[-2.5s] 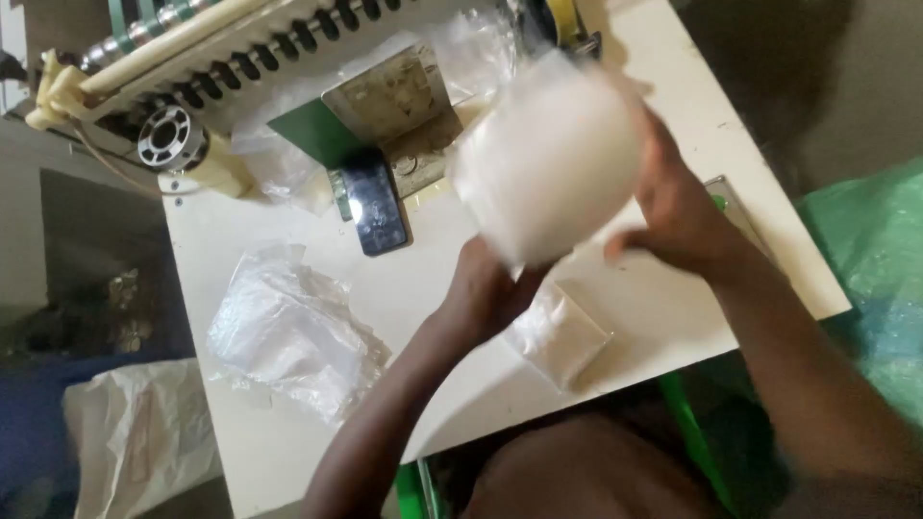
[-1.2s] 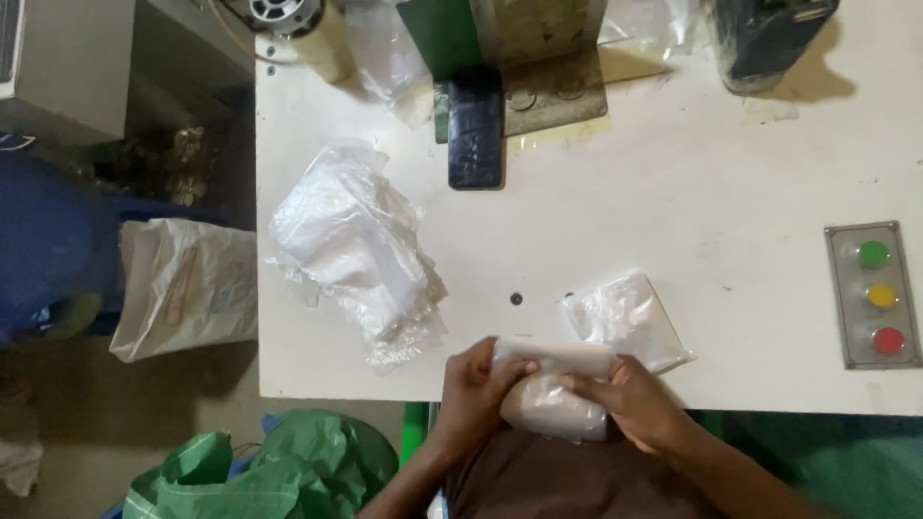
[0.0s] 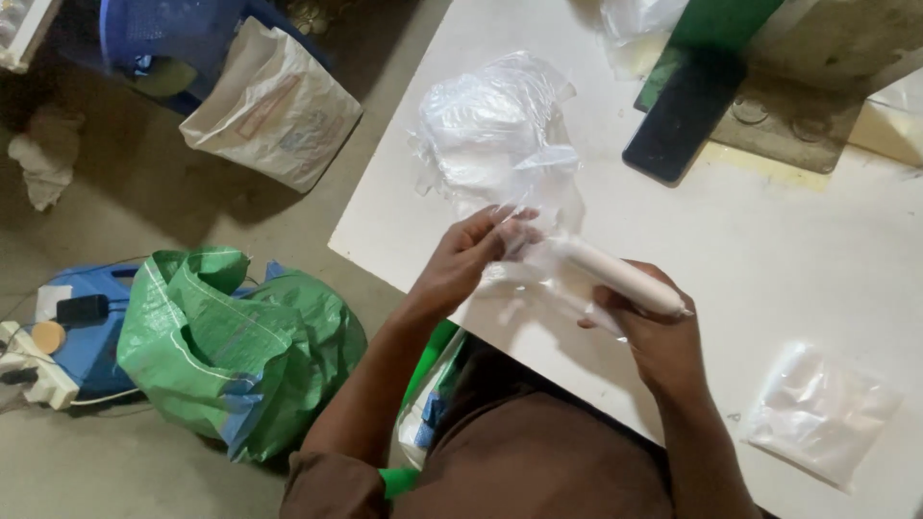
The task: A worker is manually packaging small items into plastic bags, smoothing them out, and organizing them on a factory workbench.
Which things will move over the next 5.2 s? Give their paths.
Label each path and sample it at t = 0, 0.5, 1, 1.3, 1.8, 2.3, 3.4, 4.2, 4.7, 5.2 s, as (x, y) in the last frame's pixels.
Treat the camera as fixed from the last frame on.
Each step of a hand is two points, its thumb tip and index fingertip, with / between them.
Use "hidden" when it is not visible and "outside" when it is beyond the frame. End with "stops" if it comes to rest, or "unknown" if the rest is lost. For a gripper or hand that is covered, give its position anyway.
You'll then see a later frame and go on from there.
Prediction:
folded stack of clear plastic bags: (613, 277) (654, 309) (712, 352) (717, 306) (716, 327) (695, 325) (637, 395) (644, 409) (735, 371) (730, 316)
clear plastic wrapper bag: (537, 231) (586, 264) (695, 311) (690, 268) (716, 327) (725, 338) (642, 386) (644, 409) (735, 371) (730, 316)
left hand: (515, 221)/(532, 212) (626, 313)/(632, 309) (679, 328)/(709, 281) (729, 320)/(730, 315) (728, 381)/(763, 349) (706, 339)/(720, 276) (661, 356)/(652, 347) (651, 377)/(634, 375) (739, 331)/(746, 331) (675, 325)/(728, 334)

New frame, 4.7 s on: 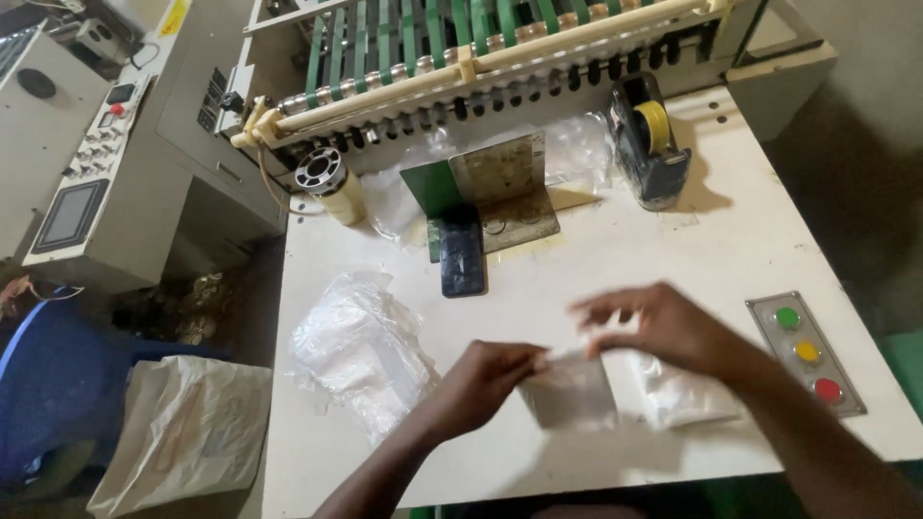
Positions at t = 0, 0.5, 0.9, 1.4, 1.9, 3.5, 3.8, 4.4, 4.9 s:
folded stack of clear plastic bags: (568, 389) (557, 353) (577, 336) (611, 333) (609, 356) hidden hidden hidden hidden
stack of clear plastic bags: hidden hidden hidden hidden hidden hidden (427, 197) (398, 176) (396, 169)
stack of clear plastic bags: hidden hidden hidden hidden hidden hidden (585, 157) (574, 148) (570, 140)
clear plastic wrapper bag: (568, 389) (557, 353) (577, 336) (611, 333) (609, 356) hidden hidden hidden hidden
left hand: (539, 363)/(549, 359) (535, 384)/(564, 365) (552, 361)/(582, 349) (608, 363)/(623, 354) (566, 334)/(576, 325) (660, 398)/(668, 395) (515, 321)/(509, 293) (368, 187)/(390, 191) (363, 172)/(389, 175)
right hand: (594, 333)/(582, 311) (662, 138)/(653, 158) (677, 208)/(667, 215) (635, 376)/(638, 370) (612, 368)/(623, 346) outside outside (610, 140)/(588, 164) (604, 130)/(589, 149)

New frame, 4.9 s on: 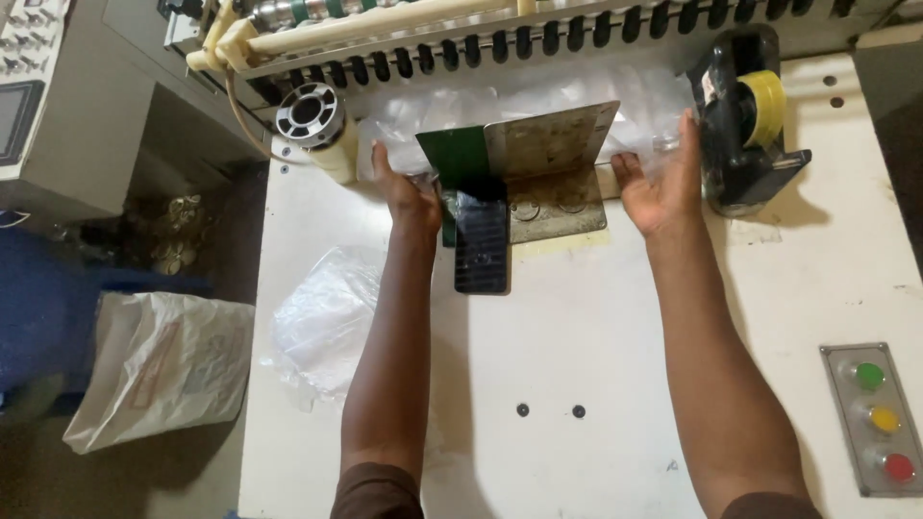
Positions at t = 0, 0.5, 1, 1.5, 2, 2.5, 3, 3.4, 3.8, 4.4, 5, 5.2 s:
stack of clear plastic bags: (411, 130) (406, 134) (402, 140) (404, 120) (355, 142) (475, 316) (613, 407) outside outside outside (566, 454) (622, 419)
stack of clear plastic bags: (642, 115) (640, 118) (646, 121) (644, 106) (722, 153) (720, 294) stops
left hand: (367, 129)/(399, 132) (366, 129)/(390, 152) (354, 164)/(393, 162) (409, 99)/(410, 106) (403, 136)/(348, 140) (528, 366)/(483, 295) (548, 445)/(542, 370) (561, 513)/(550, 499) outside outside (552, 438)/(553, 408) (447, 442)/(426, 388)
right hand: (692, 108)/(657, 124) (686, 125)/(655, 138) (705, 124)/(657, 134) (624, 68)/(628, 97) (691, 160)/(705, 154) (695, 445)/(638, 397) (599, 397)/(617, 355) outside/(652, 486) outside/(660, 504) (606, 515)/(555, 513) (599, 476)/(607, 394) (630, 448)/(635, 420)

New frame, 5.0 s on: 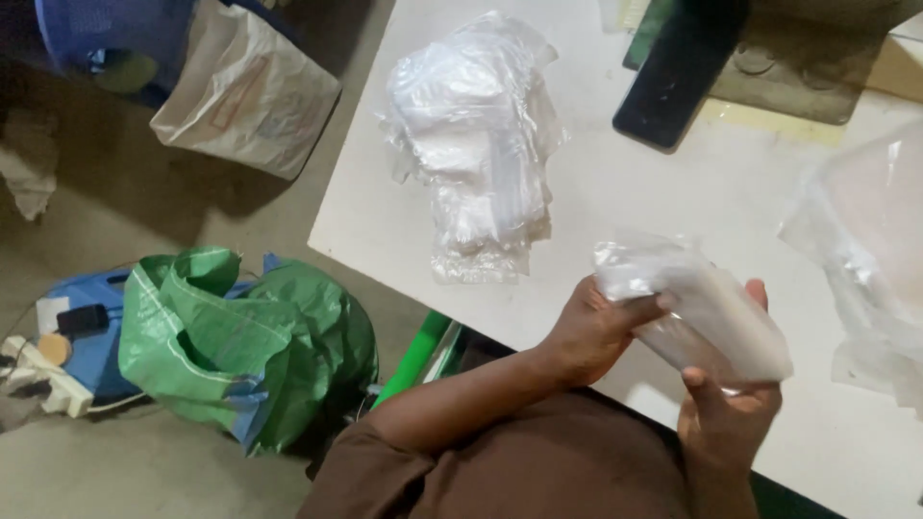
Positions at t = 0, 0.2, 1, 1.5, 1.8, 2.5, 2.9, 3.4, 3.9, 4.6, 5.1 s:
stack of clear plastic bags: (695, 314) (728, 319) (650, 252) (737, 298) (703, 328) (656, 257) (673, 298) (649, 299) (636, 289) (592, 367) (646, 293)
clear plastic wrapper bag: hidden hidden (504, 186) (649, 271) (661, 255) (645, 246) (673, 298) (649, 299) (636, 289) (592, 367) (646, 293)
left hand: (673, 296)/(682, 272) (579, 242)/(592, 174) (519, 196)/(514, 194) (630, 313)/(647, 316) (660, 293)/(672, 267) (705, 377)/(740, 379) (672, 320)/(692, 258) (659, 299)/(680, 238) (620, 294)/(640, 244) (625, 355)/(631, 332) (670, 314)/(698, 296)
right hand: (695, 352)/(739, 288) (697, 350)/(724, 329) (643, 298)/(677, 256) (715, 341)/(738, 302) (722, 411)/(709, 316) (689, 350)/(686, 310) (668, 329)/(679, 302) (698, 329)/(728, 270) (647, 318)/(695, 261) (653, 356)/(645, 350) (710, 326)/(724, 310)

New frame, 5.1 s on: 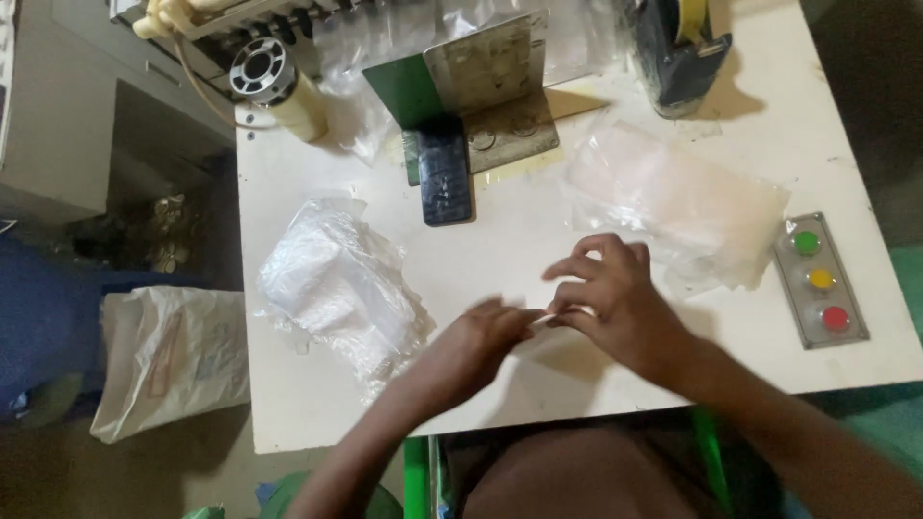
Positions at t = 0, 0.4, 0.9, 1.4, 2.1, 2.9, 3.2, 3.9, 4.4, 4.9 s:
stack of clear plastic bags: (545, 323) (545, 315) (559, 303) (615, 296) (715, 308) stops
stack of clear plastic bags: (675, 202) (675, 202) (675, 202) (675, 202) (649, 196) (561, 436) (554, 468) (600, 332) (576, 376) (504, 313)
clear plastic wrapper bag: (545, 323) (545, 315) (559, 303) (615, 296) (715, 308) stops
left hand: (528, 335)/(535, 311) (513, 354)/(558, 334) (541, 337)/(571, 320) (613, 324)/(640, 317) (704, 187)/(661, 206) (540, 477)/(557, 464) (523, 484)/(540, 451) (504, 358)/(483, 306) (390, 337)/(380, 312) (372, 326)/(386, 318)
right hand: (555, 326)/(553, 310) (700, 10)/(707, 53) (703, 93)/(715, 113) (650, 339)/(657, 334) (658, 165)/(676, 148) (604, 457)/(587, 443) (575, 481)/(537, 444) (592, 355)/(592, 338) (560, 390)/(554, 356) (494, 342)/(487, 301)

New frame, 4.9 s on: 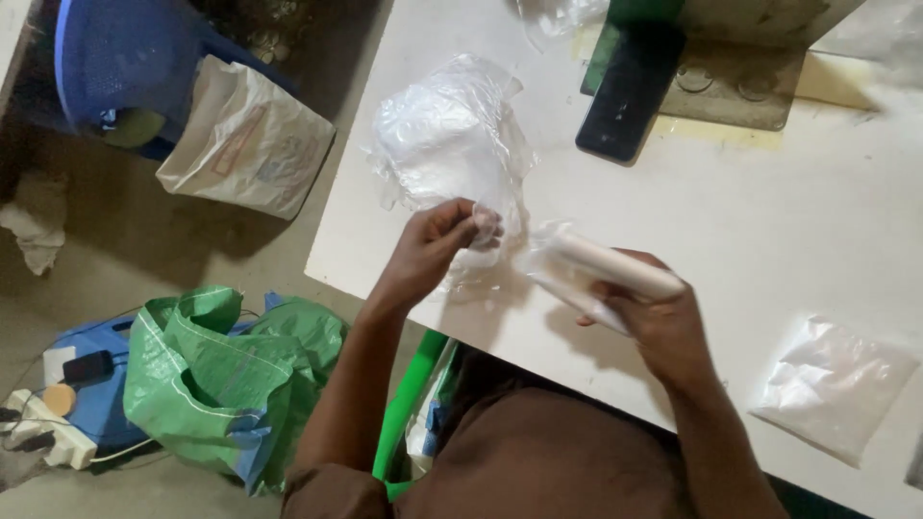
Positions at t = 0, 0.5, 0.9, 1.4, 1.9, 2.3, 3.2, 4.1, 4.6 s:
stack of clear plastic bags: (606, 271) (614, 382) (761, 345) (622, 269) (672, 316) (666, 313) (646, 331) (686, 315) (669, 294)
clear plastic wrapper bag: (490, 231) (571, 281) (665, 297) (601, 250) (682, 318) (688, 319) (648, 330) (688, 315) (670, 295)
left hand: (482, 216)/(498, 215) (605, 313)/(606, 313) (620, 323)/(651, 296) (671, 306)/(679, 299) (665, 336)/(678, 276) (652, 321)/(662, 256) (635, 328)/(644, 281) (670, 320)/(675, 298) (620, 312)/(682, 312)
right hand: (598, 298)/(611, 253) (621, 393)/(612, 359) (747, 354)/(755, 343) (660, 308)/(656, 314) (680, 310)/(663, 304) (754, 297)/(769, 262) (680, 323)/(697, 288) (694, 329)/(692, 321) outside

